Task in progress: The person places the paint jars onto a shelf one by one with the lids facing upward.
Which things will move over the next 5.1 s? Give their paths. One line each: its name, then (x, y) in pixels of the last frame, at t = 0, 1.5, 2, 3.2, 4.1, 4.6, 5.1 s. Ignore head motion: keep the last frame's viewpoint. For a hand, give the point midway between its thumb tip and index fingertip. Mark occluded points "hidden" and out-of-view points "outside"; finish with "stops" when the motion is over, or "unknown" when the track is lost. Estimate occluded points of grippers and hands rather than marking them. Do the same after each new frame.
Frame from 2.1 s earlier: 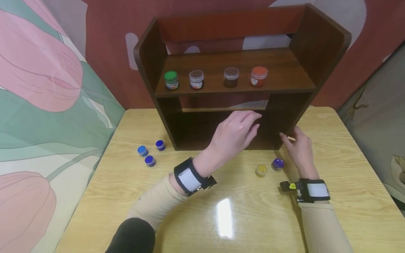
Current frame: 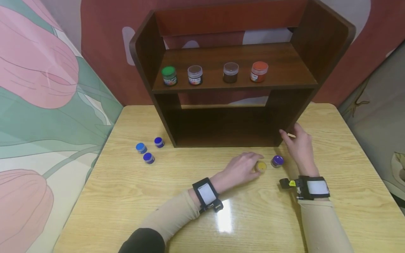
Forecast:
yellow paint jar: (261, 167) (261, 166) (261, 166) (257, 159) (254, 158) (253, 156) (252, 154)
left hand: (264, 165) (266, 168) (266, 168) (262, 159) (259, 159) (258, 157) (257, 155)

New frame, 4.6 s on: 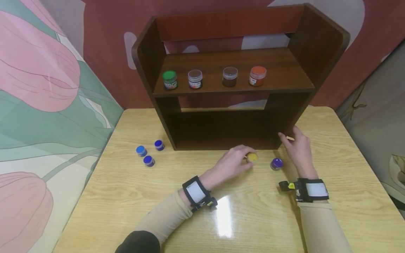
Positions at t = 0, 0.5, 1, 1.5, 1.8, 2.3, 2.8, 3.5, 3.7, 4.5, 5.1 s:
yellow paint jar: (252, 158) (251, 156) (249, 153) (248, 151) (248, 150) (248, 150) (249, 147) (250, 143) (250, 142) (254, 137) (256, 134)
left hand: (257, 159) (256, 158) (254, 155) (254, 153) (253, 151) (252, 150) (254, 147) (255, 143) (255, 142) (259, 138) (261, 135)

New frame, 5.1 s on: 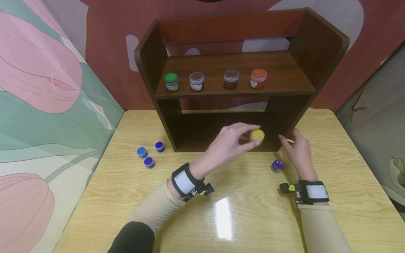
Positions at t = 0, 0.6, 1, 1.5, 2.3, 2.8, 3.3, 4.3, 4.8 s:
yellow paint jar: (257, 136) (259, 134) (258, 133) (259, 131) (265, 126) (267, 123) (269, 119) (269, 112) (271, 108)
left hand: (262, 137) (264, 135) (263, 134) (263, 131) (270, 126) (271, 123) (273, 120) (274, 113) (276, 109)

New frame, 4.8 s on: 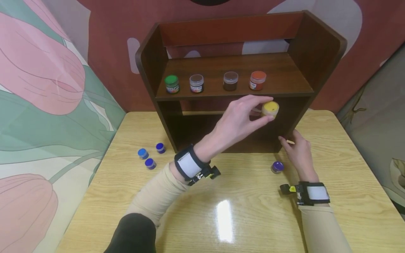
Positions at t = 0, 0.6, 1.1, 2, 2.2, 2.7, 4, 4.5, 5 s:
yellow paint jar: (270, 109) (274, 103) (280, 97) (283, 91) (285, 90) (289, 89) (292, 83) stops
left hand: (275, 110) (279, 103) (285, 96) (288, 90) (289, 89) (293, 88) (296, 81) (296, 79) (296, 77)

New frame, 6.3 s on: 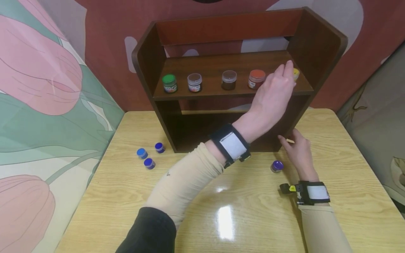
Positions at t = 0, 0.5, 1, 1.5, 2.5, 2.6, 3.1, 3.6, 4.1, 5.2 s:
left hand: (296, 73) (298, 72) (301, 91) (279, 116) (223, 145) (219, 147) (190, 152) (167, 158) (158, 161) (156, 163)

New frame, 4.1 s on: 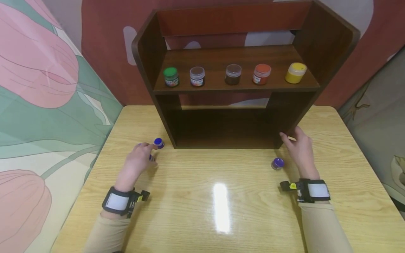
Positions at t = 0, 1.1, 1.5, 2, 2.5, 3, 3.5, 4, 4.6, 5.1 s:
dark blue paint jar: (149, 158) (153, 158) (153, 157) (153, 155) (158, 153) (159, 150) (162, 150) (165, 147) (166, 140) (167, 135)
left hand: (158, 157) (155, 160) (156, 160) (157, 157) (164, 153) (165, 150) (168, 150) (168, 147) (169, 139) (170, 134)

